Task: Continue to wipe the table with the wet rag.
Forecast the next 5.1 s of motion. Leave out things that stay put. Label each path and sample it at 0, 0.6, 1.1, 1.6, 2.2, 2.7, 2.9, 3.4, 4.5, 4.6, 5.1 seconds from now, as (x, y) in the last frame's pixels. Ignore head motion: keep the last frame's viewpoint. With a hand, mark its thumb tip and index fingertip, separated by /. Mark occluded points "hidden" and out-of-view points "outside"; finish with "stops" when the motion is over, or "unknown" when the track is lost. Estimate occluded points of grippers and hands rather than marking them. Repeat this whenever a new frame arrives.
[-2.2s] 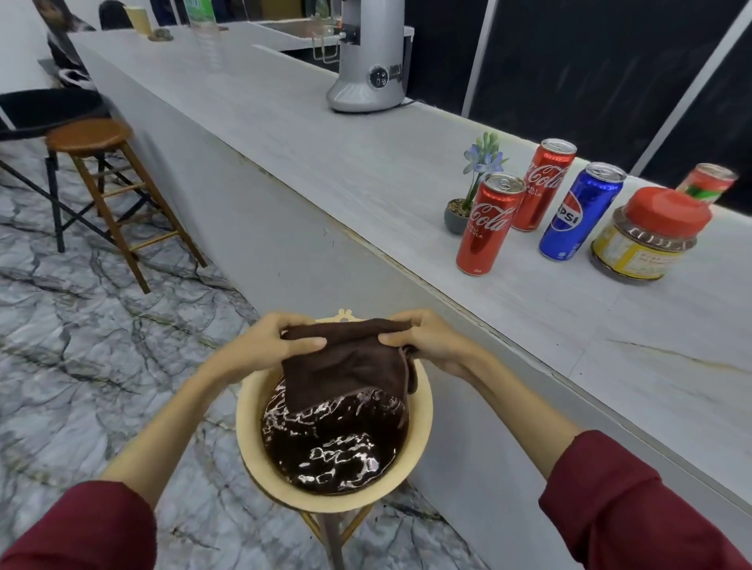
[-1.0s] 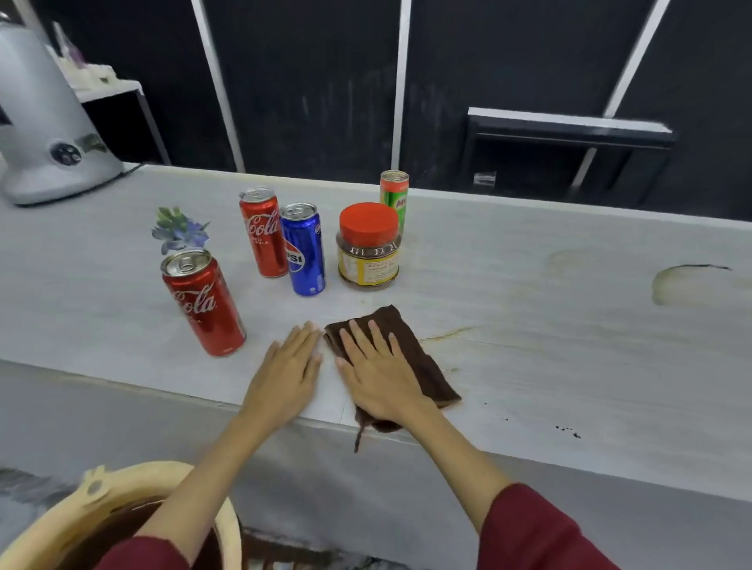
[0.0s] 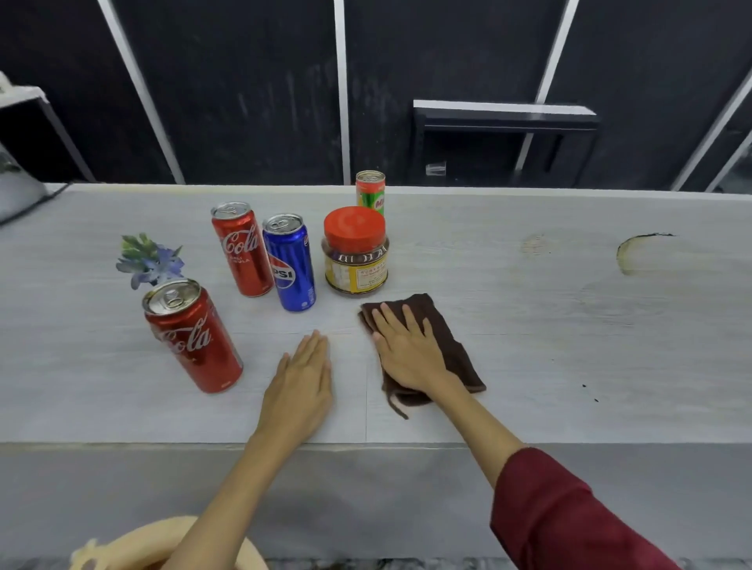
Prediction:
dark brown rag: (421, 349) (507, 392) (654, 384) (612, 327) (709, 357) outside outside outside (750, 286) outside (651, 236)
left hand: (324, 359)/(320, 327) (359, 373)/(357, 338) (480, 318)/(474, 294) (504, 301)/(493, 277) (621, 328)/(602, 300) (682, 319)/(659, 296) (683, 312)/(659, 289) (737, 324)/(712, 298) (693, 289)/(668, 269) (692, 287)/(658, 266) (647, 295)/(607, 276)
right hand: (377, 333)/(377, 307) (458, 371)/(451, 339) (609, 361)/(586, 329) (577, 315)/(550, 294) (664, 345)/(641, 318) outside (742, 320)/(713, 298) outside (723, 275)/(700, 258) (728, 260)/(710, 247) (633, 228)/(615, 219)

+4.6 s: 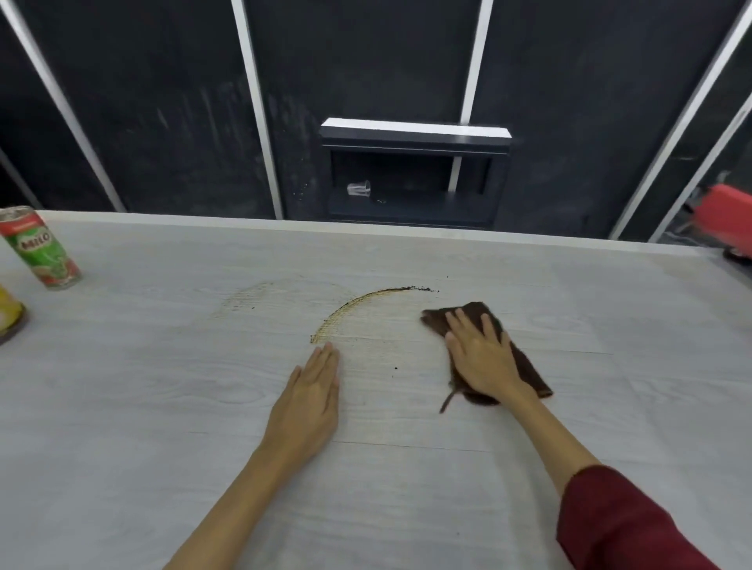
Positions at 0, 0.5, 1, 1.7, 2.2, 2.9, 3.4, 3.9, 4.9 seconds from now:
dark brown rag: (484, 353) (406, 293) (455, 344) (460, 371) (351, 442) (291, 399) (485, 372) (344, 358) (363, 353)
left hand: (334, 375)/(334, 341) (274, 383)/(271, 349) (276, 381)/(273, 350) (237, 400)/(247, 364) (251, 406)/(264, 370) (206, 396)/(215, 362) (226, 387)/(233, 353) (188, 389)/(191, 356) (116, 402)/(125, 367)
right hand: (450, 333)/(453, 312) (376, 283)/(373, 268) (420, 330)/(415, 309) (431, 359)/(418, 335) (306, 430)/(324, 386) (252, 382)/(290, 350) (454, 351)/(473, 333) (312, 349)/(322, 320) (333, 342)/(333, 316)

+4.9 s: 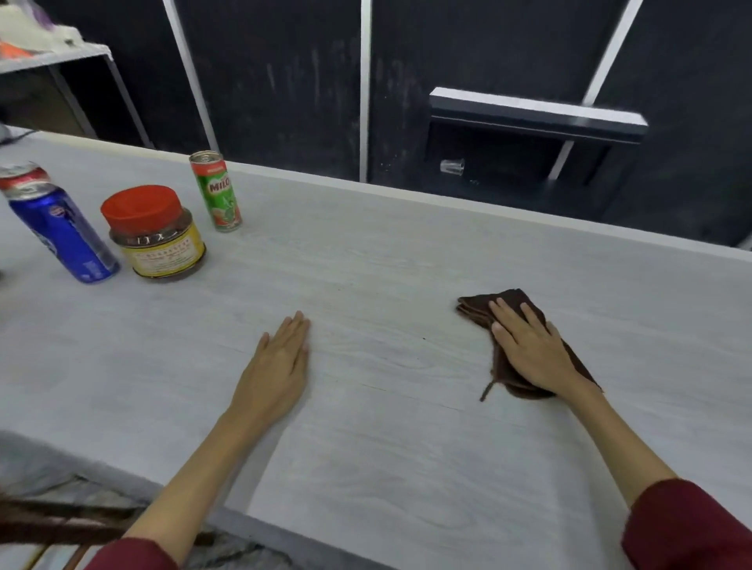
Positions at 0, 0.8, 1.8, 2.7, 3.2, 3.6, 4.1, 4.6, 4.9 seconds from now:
dark brown rag: (526, 343) (602, 483) (404, 449) (298, 306) (315, 427) (228, 368) (198, 334) (305, 433) (208, 418)
left hand: (304, 343)/(306, 312) (319, 383)/(327, 347) (238, 365)/(254, 332) (215, 315)/(228, 287) (200, 349)/(220, 316) (160, 342)/(178, 310) (92, 336)/(111, 304) (90, 347)/(121, 317) (74, 343)/(106, 311)
right hand: (496, 326)/(492, 299) (559, 443)/(548, 401) (387, 410)/(441, 394) (285, 306)/(283, 282) (302, 399)/(352, 363) (217, 355)/(236, 321) (193, 321)/(215, 294) (307, 406)/(336, 375) (219, 389)/(263, 365)

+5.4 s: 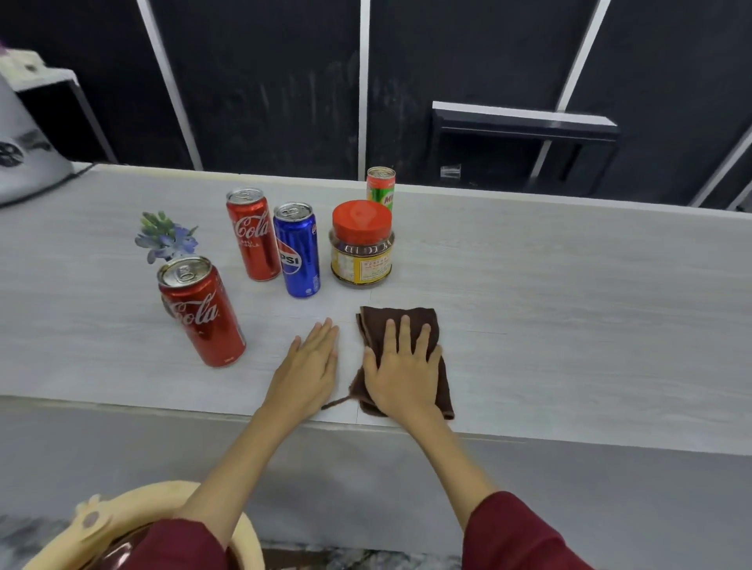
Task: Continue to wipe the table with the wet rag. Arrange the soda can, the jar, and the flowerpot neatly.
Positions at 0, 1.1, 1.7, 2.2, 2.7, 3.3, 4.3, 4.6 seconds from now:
dark brown rag: (401, 360) (389, 348) stops
red Coca-Cola can: (202, 311) (204, 312) (380, 260) (476, 202) (455, 173) stops
blue Pepsi can: (297, 249) (296, 252) (456, 251) (523, 212) (498, 181) (489, 185) stops
jar with red lid and yellow label: (362, 243) (362, 243) (362, 243) (362, 243) (362, 243) (362, 243) (371, 233) (471, 203)
green Milo can: (381, 190) (381, 190) (381, 190) (381, 190) (381, 190) (381, 190) (424, 202) (538, 193)
left hand: (334, 347)/(335, 318) (235, 327)/(192, 306) (403, 283)/(369, 249) (496, 215)/(463, 200) (472, 185)/(444, 174) (491, 168)/(476, 144) (409, 224)/(363, 183) (505, 196)/(472, 153)
right hand: (368, 348)/(393, 318) (274, 267)/(308, 243) (437, 256)/(468, 235) (512, 213)/(535, 197) (491, 182)/(509, 169) (484, 177)/(503, 164) (417, 206)/(428, 187) (530, 195)/(545, 180)

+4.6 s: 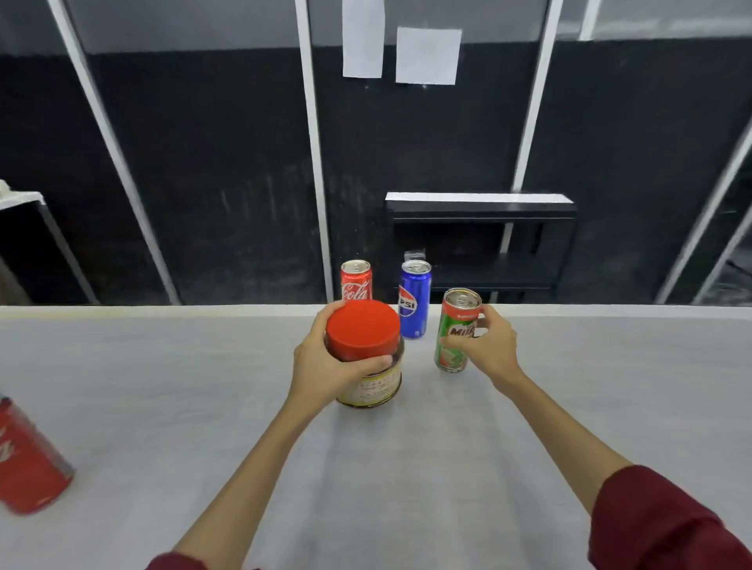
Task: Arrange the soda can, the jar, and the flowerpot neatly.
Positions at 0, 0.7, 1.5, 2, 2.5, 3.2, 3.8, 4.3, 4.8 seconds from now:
red Coca-Cola can: (26, 458) (26, 458) (26, 458) (26, 458) (44, 440) (464, 325) (676, 311) (685, 301) (695, 300)
jar with red lid and yellow label: (365, 353) (489, 301) stops
green Milo can: (456, 330) (556, 303) stops
small flowerpot with blue flowers: outside outside outside outside outside (379, 307) (620, 305) (622, 296) (626, 296)
left hand: (389, 358)/(346, 300) (517, 299)/(477, 261) (429, 337)/(409, 312) outside outside (401, 347)/(378, 316) (633, 345)/(605, 319) (628, 328)/(602, 309) (629, 341)/(587, 313)
right hand: (444, 336)/(466, 311) (546, 309)/(561, 290) (461, 327)/(474, 299) (31, 457)/(80, 384) outside/(48, 405) (443, 334)/(474, 306) (655, 315)/(682, 297) (667, 305)/(687, 288) (679, 304)/(720, 290)

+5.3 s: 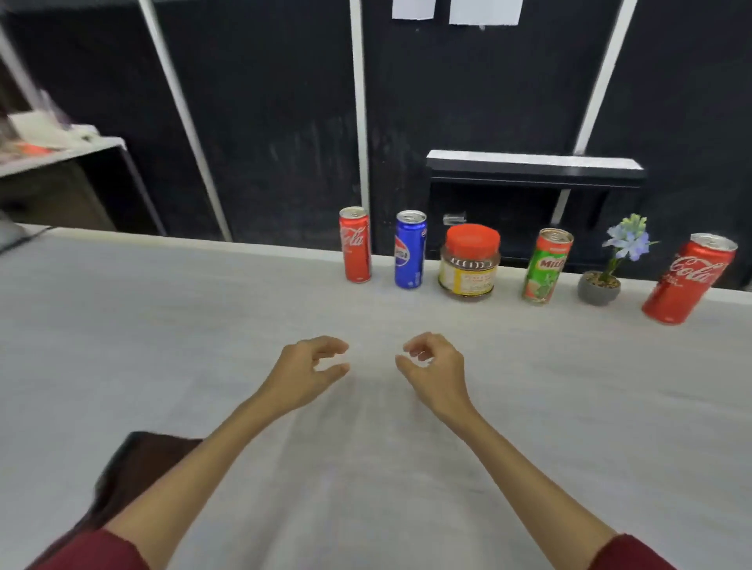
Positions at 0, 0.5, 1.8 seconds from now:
dark brown rag: (129, 482) (117, 546) outside
left hand: (349, 368)/(349, 349) (107, 480)/(117, 450) outside
right hand: (397, 358)/(403, 351) (136, 477)/(154, 452) outside

